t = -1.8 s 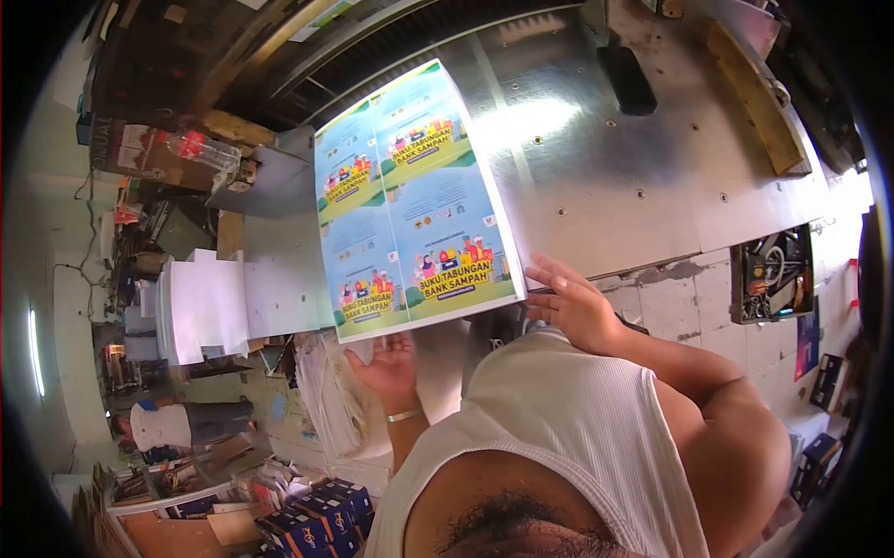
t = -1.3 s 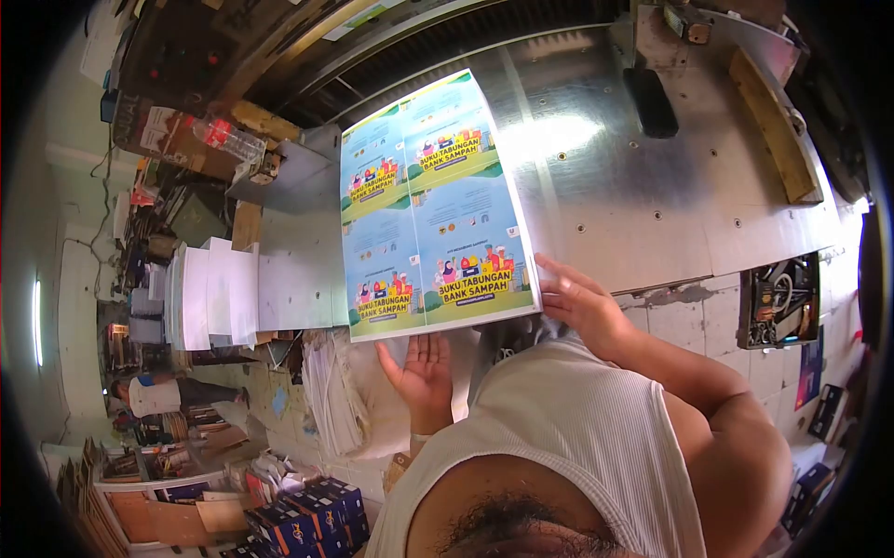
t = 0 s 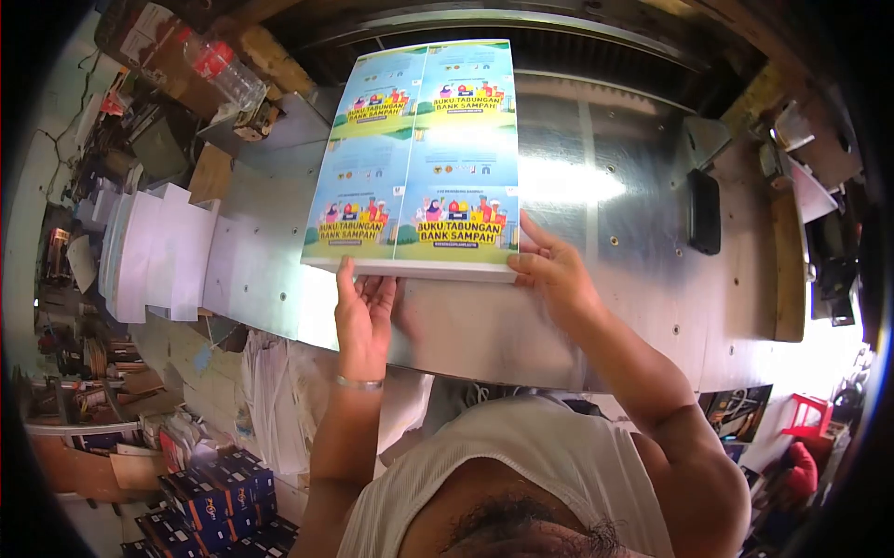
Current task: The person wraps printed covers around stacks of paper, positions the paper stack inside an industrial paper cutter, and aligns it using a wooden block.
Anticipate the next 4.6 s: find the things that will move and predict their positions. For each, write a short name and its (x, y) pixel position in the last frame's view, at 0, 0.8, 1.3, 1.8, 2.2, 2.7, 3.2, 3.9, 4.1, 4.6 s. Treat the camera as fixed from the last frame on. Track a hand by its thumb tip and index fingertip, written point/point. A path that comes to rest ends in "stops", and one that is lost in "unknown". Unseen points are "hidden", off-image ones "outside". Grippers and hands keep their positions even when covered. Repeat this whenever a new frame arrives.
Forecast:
left hand: (344, 260)/(367, 259) (342, 251)/(372, 259) (391, 389)/(352, 382) (455, 391)/(467, 367) (476, 389)/(470, 389) (474, 385)/(491, 387) (477, 391)/(484, 400) (476, 389)/(484, 393) (479, 395)/(485, 396) (478, 391)/(482, 388)
right hand: (512, 261)/(517, 218) (508, 262)/(522, 221) (561, 250)/(529, 234) (559, 249)/(527, 237) (554, 243)/(522, 234) (549, 237)/(519, 232) (544, 242)/(519, 235) (544, 249)/(520, 237) stops

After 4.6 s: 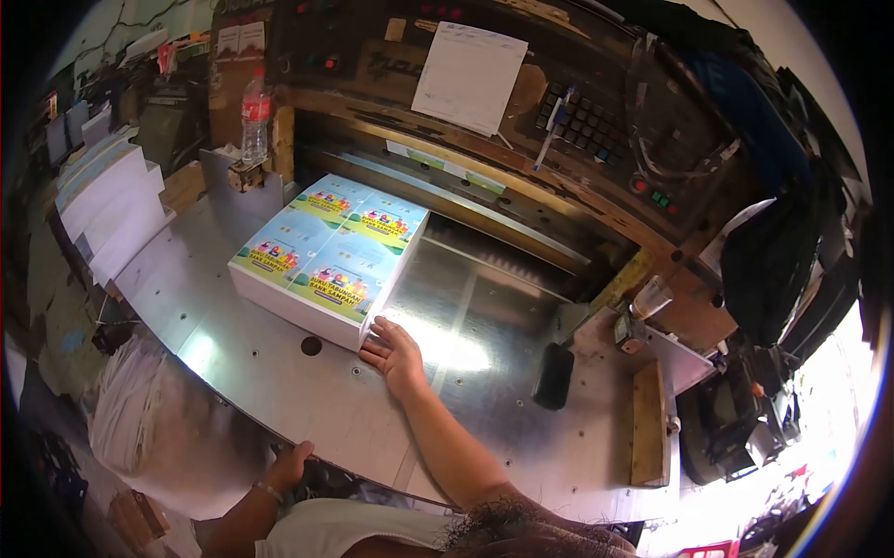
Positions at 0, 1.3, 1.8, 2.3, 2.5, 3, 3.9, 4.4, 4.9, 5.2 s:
left hand: (310, 446)/(314, 451) (310, 447)/(311, 447) (309, 447)/(311, 450) (311, 449)/(311, 453) (310, 447)/(311, 452) (308, 446)/(311, 450) (365, 486)/(362, 464) (359, 459)/(378, 460) (340, 473)/(352, 494) (310, 352)/(345, 365)
right hand: (390, 325)/(378, 319) (388, 324)/(377, 318) (388, 323)/(376, 320) (388, 324)/(377, 319) (388, 323)/(377, 319) (388, 323)/(376, 320) (386, 324)/(376, 319) (386, 324)/(376, 319) (424, 314)/(394, 313) (437, 318)/(396, 312)

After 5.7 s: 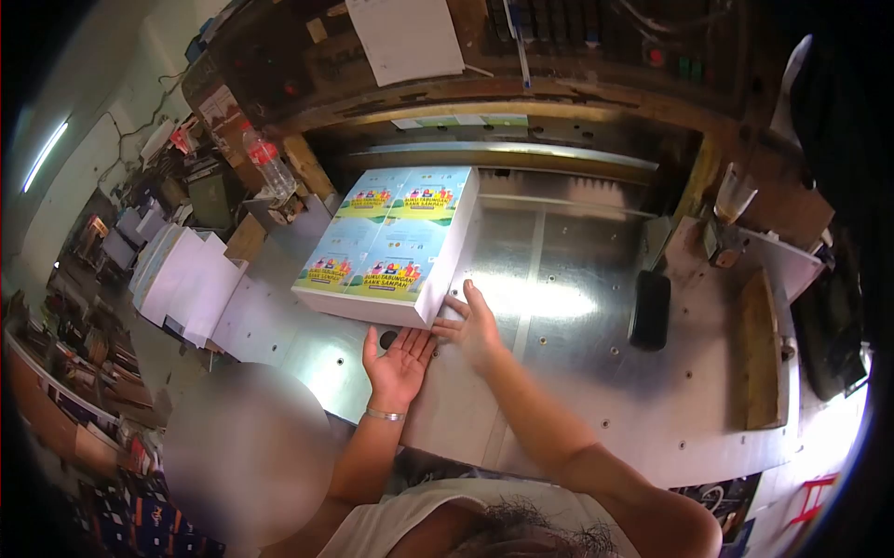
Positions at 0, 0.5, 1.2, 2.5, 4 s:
left hand: (370, 329)/(415, 322) (336, 310)/(354, 317) (346, 295)/(358, 311) (353, 294)/(360, 313) (331, 288)/(351, 285)
right hand: (471, 283)/(467, 285) (469, 282)/(454, 281) (441, 293)/(450, 281) (418, 295)/(431, 277) (404, 308)/(420, 274)

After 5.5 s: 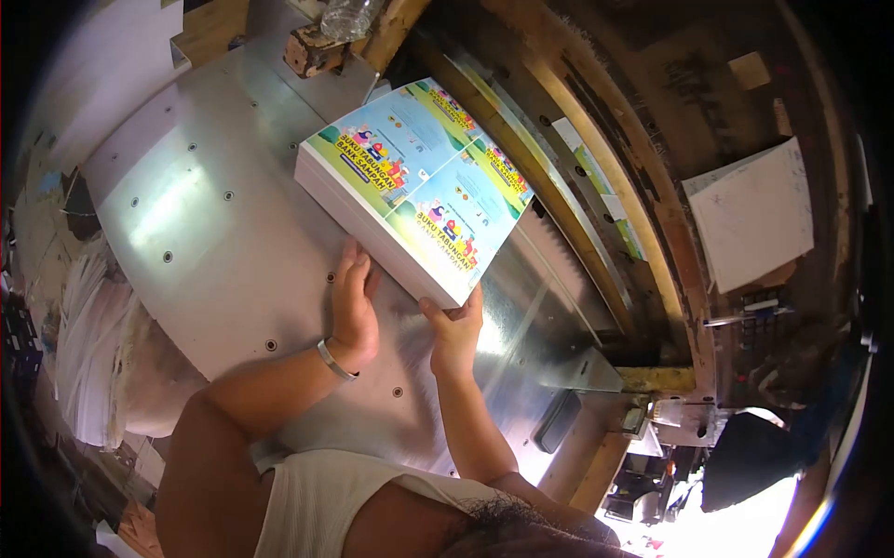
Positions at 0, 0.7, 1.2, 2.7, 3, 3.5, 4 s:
left hand: (362, 256)/(365, 230) (376, 261)/(365, 237) (381, 257)/(365, 225) (382, 252)/(377, 226) (376, 250)/(371, 218) (379, 251)/(372, 224) (390, 245)/(373, 214)
right hand: (422, 302)/(464, 264) (419, 293)/(452, 269) (426, 283)/(454, 261) (424, 282)/(450, 270) (423, 280)/(452, 265) (423, 280)/(452, 265) (420, 275)/(443, 262)

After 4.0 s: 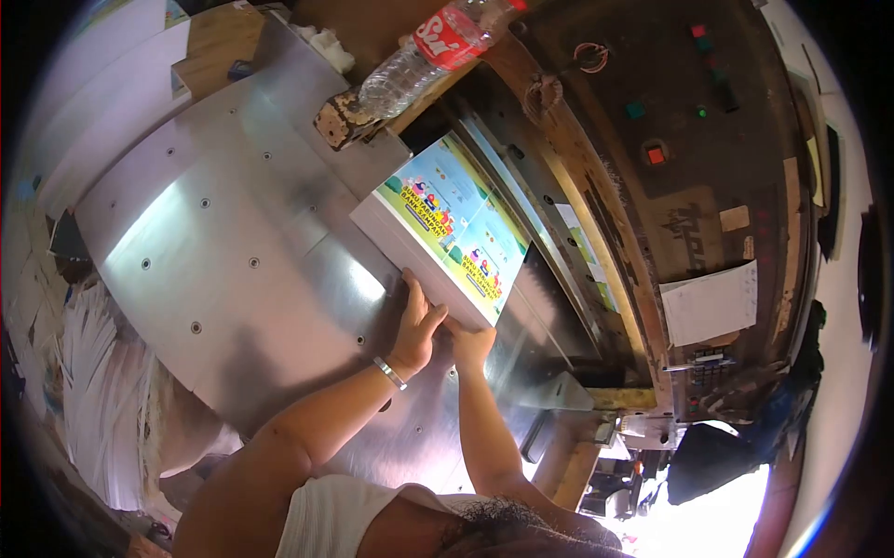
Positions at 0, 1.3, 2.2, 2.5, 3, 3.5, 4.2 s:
stack of colorful printed covers: (446, 230) (439, 237) (442, 233) (491, 173) (479, 162) (483, 156) (483, 156)
wooden jogging block with handle: (570, 470) (570, 470) (570, 470) (570, 470) (570, 470) (563, 444) (480, 421)
left hand: (446, 306)/(415, 267) (460, 242)/(373, 219) (458, 233)/(384, 216) (506, 157)/(441, 132) (495, 149)/(440, 131) (494, 265)/(467, 219) (492, 256)/(472, 219)
right hand: (445, 317)/(463, 306) (546, 257)/(519, 222) (535, 293)/(516, 271) (563, 252)/(549, 233) (600, 444)/(620, 446) (599, 471)/(614, 477) (541, 439)/(549, 427)

